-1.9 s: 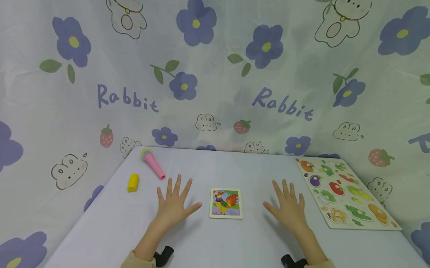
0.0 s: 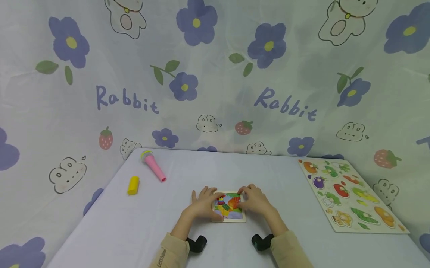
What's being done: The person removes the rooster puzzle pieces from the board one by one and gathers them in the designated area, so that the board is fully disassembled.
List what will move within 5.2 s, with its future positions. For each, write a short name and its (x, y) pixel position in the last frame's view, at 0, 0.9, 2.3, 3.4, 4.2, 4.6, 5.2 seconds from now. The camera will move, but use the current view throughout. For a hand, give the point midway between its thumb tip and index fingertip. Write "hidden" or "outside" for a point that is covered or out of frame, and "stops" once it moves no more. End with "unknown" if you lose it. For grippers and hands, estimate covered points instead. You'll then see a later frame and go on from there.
green and red puzzle piece: (237, 197) (236, 197) (235, 195) (250, 194) (265, 194) (271, 195) (279, 195)
right hand: (234, 203) (233, 202) (233, 196) (249, 194) (265, 194) (271, 195) (280, 196)

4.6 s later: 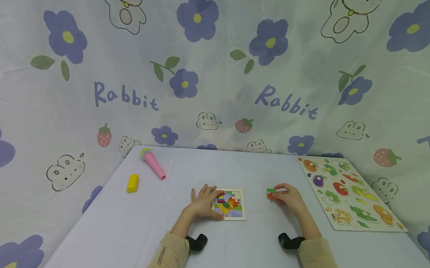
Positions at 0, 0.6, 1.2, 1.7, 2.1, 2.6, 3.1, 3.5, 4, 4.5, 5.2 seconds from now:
green and red puzzle piece: (271, 194) (279, 194) (286, 195) (290, 194) (291, 194) (293, 194) (294, 195) (294, 195) hidden hidden (294, 195)
right hand: (271, 193) (280, 194) (287, 195) (291, 194) (294, 195) (295, 195) (297, 196) (294, 192) (287, 187) (277, 185) (262, 184)

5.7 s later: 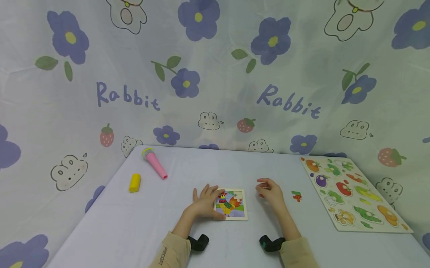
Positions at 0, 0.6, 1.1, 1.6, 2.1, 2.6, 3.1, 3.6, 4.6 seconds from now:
blue and green puzzle piece: (230, 194) (230, 194) (230, 194) (230, 194) (230, 194) (230, 195) (231, 191) (239, 187) (261, 187)
right hand: (254, 186) (245, 188) (239, 189) (233, 195) (231, 200) (230, 198) (231, 190) (240, 187) (263, 187)

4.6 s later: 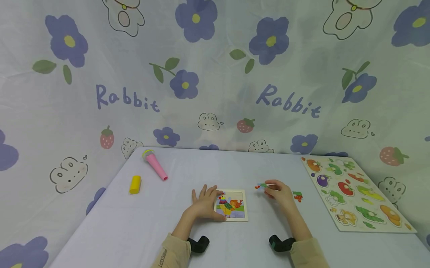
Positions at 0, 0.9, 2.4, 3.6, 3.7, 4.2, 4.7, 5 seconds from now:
blue and green puzzle piece: (261, 188) (276, 191) (286, 194) hidden hidden (286, 195) stops
right hand: (263, 187) (280, 192) (291, 195) (271, 189) (266, 189) (254, 188) (246, 189) (240, 190)

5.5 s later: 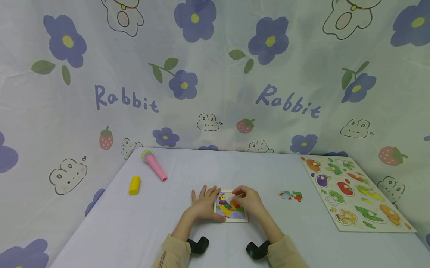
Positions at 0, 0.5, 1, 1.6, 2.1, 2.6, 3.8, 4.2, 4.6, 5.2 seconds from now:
rooster head puzzle piece: (222, 197) (222, 197) (222, 196) (222, 195) (226, 190) (239, 189) (262, 190) (266, 192) (272, 194) (274, 194)
right hand: (229, 198) (221, 203) (220, 201) (218, 196) (225, 190) (239, 188) (263, 189) (268, 190) (273, 193) (277, 192)

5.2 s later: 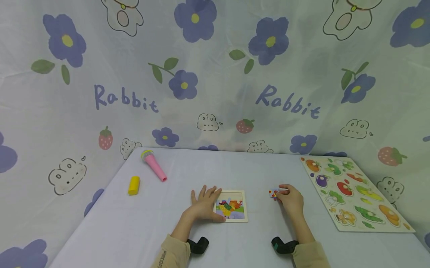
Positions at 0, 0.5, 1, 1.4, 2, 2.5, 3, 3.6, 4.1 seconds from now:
right hand: (276, 192) (275, 191) (262, 189) (252, 191) (243, 197) (238, 204) (236, 209) (238, 207) (239, 205)

